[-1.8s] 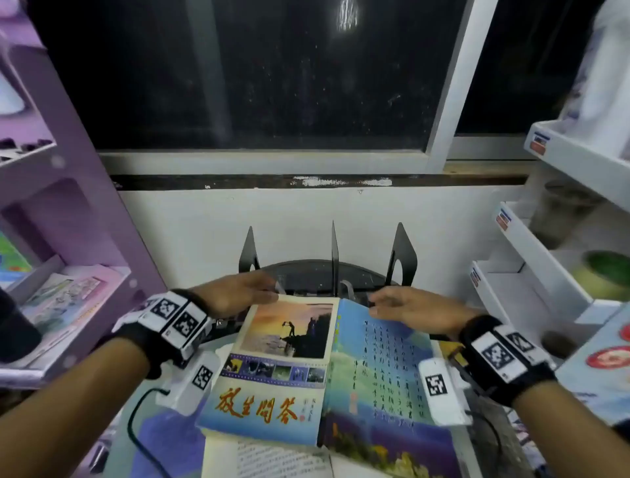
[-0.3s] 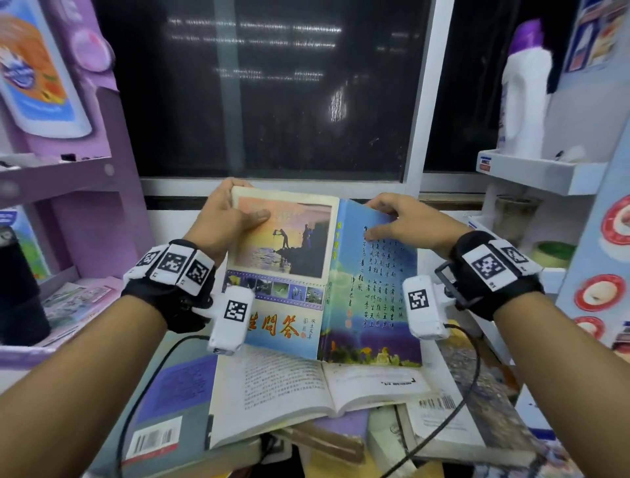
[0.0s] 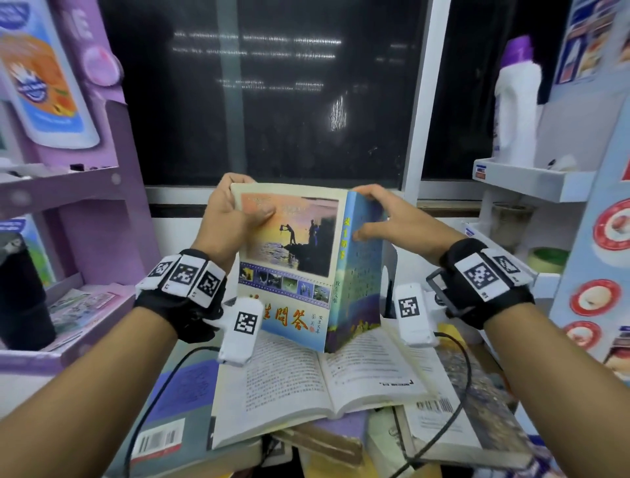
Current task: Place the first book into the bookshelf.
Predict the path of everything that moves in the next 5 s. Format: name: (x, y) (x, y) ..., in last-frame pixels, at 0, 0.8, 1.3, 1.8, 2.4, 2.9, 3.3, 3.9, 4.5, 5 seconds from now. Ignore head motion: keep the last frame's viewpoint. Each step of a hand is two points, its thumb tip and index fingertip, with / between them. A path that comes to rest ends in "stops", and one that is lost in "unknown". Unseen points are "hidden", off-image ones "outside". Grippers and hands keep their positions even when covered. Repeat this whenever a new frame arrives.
blue paperback with sunset cover picture: (310, 268) (329, 281) (318, 272) (295, 263) (287, 244) (282, 242) (272, 266) (258, 271) (255, 271) (262, 267)
left hand: (270, 209)/(254, 191) (312, 224)/(304, 200) (303, 209)/(307, 199) (289, 207)/(281, 189) (257, 217)/(258, 209) (254, 242)/(257, 237) (253, 246)/(260, 240) (247, 246)/(257, 241) (250, 247)/(259, 240) (245, 271)/(247, 271)
right hand: (350, 235)/(348, 199) (334, 243)/(330, 198) (323, 228)/(321, 186) (310, 232)/(306, 183) (304, 206)/(297, 176) (296, 212)/(292, 193) (276, 238)/(277, 225) (250, 258)/(254, 251) (246, 270)/(252, 245) (272, 273)/(281, 250)

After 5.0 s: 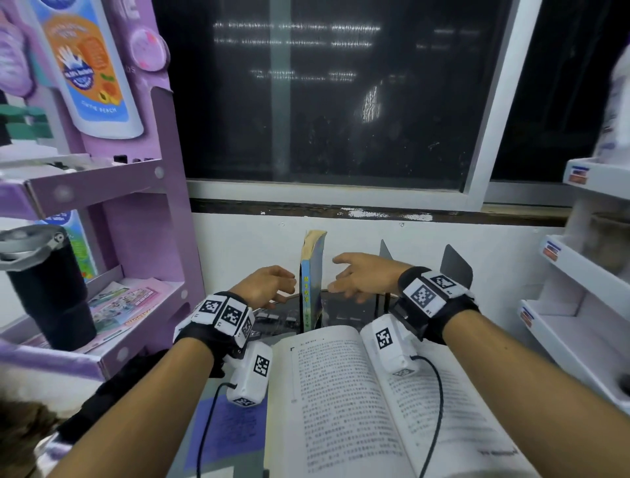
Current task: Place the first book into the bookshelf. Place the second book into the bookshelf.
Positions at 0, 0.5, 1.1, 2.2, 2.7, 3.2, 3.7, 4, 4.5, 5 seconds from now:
pale yellow paperback: (382, 404) (382, 404) (371, 385) (379, 310) (386, 319) (372, 321) (354, 312) (358, 311) (378, 319) (371, 322)
left hand: (294, 282)/(295, 281) (322, 327)/(317, 332) (323, 338)/(318, 330) (353, 262)/(338, 227) (379, 252)/(361, 229) (402, 223)/(402, 245) (336, 238)/(342, 229) (328, 245)/(339, 232) (348, 248)/(362, 236) (334, 238)/(347, 246)
right hand: (327, 288)/(333, 259) (410, 334)/(410, 323) (425, 351)/(429, 321) (444, 253)/(460, 221) (432, 260)/(454, 224) (387, 278)/(395, 236) (382, 272)/(388, 255) (407, 260)/(434, 221) (417, 295)/(403, 251) (397, 284)/(382, 244)

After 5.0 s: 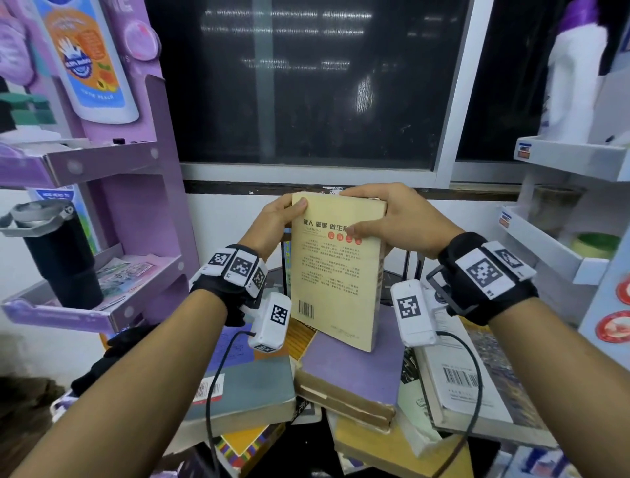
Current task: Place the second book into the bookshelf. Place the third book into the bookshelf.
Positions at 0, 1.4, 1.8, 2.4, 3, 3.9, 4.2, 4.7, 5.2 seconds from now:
pale yellow paperback: (337, 269) (302, 233) (293, 236) (283, 234) (282, 237) (280, 249) stops
gray-green book with blue and orange squares: (241, 373) (241, 373) (241, 373) (241, 373) (241, 373) (241, 373) (241, 373) (241, 373) (236, 359)
left hand: (303, 198)/(315, 206) (288, 218)/(291, 210) (289, 217)/(292, 211) (289, 218)/(291, 211) (285, 218)/(288, 211) (276, 227)/(274, 221) (248, 241)/(247, 238) (209, 296)/(201, 294) (209, 333)/(198, 324)
right hand: (349, 229)/(339, 200) (314, 218)/(322, 199) (299, 225)/(308, 205) (292, 253)/(293, 224) (283, 251)/(293, 219) (287, 250)/(297, 237) (271, 272)/(289, 259) (249, 305)/(279, 289) (243, 327)/(270, 316)

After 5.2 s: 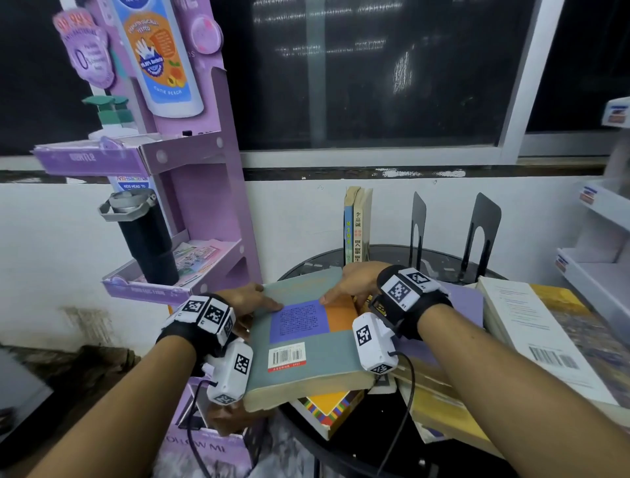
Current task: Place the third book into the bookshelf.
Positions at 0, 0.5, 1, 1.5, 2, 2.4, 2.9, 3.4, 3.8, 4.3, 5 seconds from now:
gray-green book with blue and orange squares: (305, 333) (303, 330) (299, 285) (304, 266) (305, 269) (304, 269) (306, 256) (329, 227) (377, 209) (419, 199) (404, 201)
left hand: (282, 307)/(271, 299) (279, 306)/(261, 281) (268, 263)/(249, 228) (281, 259)/(266, 219) (266, 213)/(258, 203) (260, 206)/(251, 202) (262, 189)/(255, 179) (294, 143)/(295, 136) (332, 121)/(340, 128) (351, 174)/(347, 171) (369, 200)/(359, 190)
right hand: (316, 301)/(336, 293) (326, 318)/(341, 297) (324, 278)/(339, 234) (331, 248)/(351, 195) (319, 210)/(346, 165) (315, 212)/(319, 184) (323, 210)/(316, 176) (344, 173)/(349, 140) (390, 151)/(404, 116) (427, 132)/(451, 106) (405, 151)/(417, 138)

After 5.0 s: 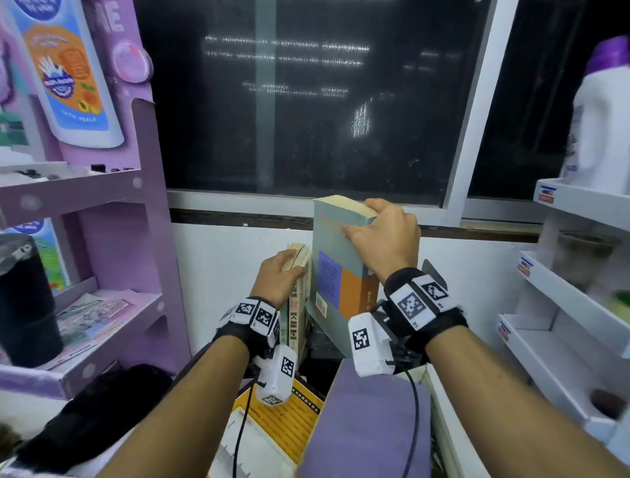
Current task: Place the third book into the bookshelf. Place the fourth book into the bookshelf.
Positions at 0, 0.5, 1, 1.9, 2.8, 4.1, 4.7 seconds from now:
gray-green book with blue and orange squares: (345, 276) (322, 283) (311, 295) (308, 301) (305, 302) (316, 317) (316, 317)
left hand: (308, 268)/(299, 252) (298, 266)/(295, 251) (298, 266)/(294, 251) (298, 260)/(298, 250) (298, 264)/(297, 251) (282, 289)/(275, 278) (350, 368)/(337, 367)
right hand: (346, 221)/(359, 206) (324, 242)/(338, 228) (312, 255)/(327, 239) (295, 305)/(318, 246) (293, 303)/(316, 248) (342, 324)/(349, 299) (375, 382)/(386, 351)

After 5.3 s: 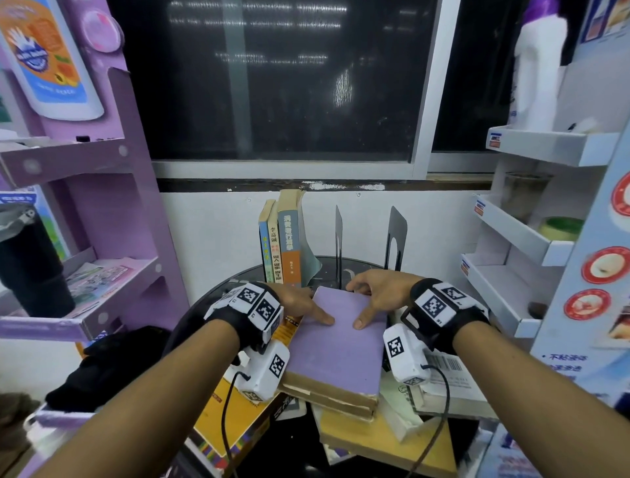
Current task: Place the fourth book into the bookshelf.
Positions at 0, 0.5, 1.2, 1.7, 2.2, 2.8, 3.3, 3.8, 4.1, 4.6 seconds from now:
thick purple book: (337, 347) (334, 343) (324, 327) (298, 273) (288, 281) (287, 283) (284, 286) (315, 275) (336, 258) (329, 256)
left hand: (336, 323)/(318, 300) (327, 328)/(315, 284) (312, 311)/(307, 259) (291, 270)/(279, 199) (280, 267)/(265, 221) (273, 263)/(254, 218) (270, 265)/(254, 218) (277, 233)/(275, 201) (277, 204)/(273, 189) (302, 204)/(291, 194)
right hand: (355, 328)/(348, 293) (350, 327)/(335, 288) (342, 314)/(343, 285) (311, 268)/(321, 215) (291, 274)/(307, 220) (292, 269)/(294, 229) (287, 271)/(290, 228) (319, 247)/(323, 216) (333, 229)/(343, 209) (326, 229)/(337, 216)

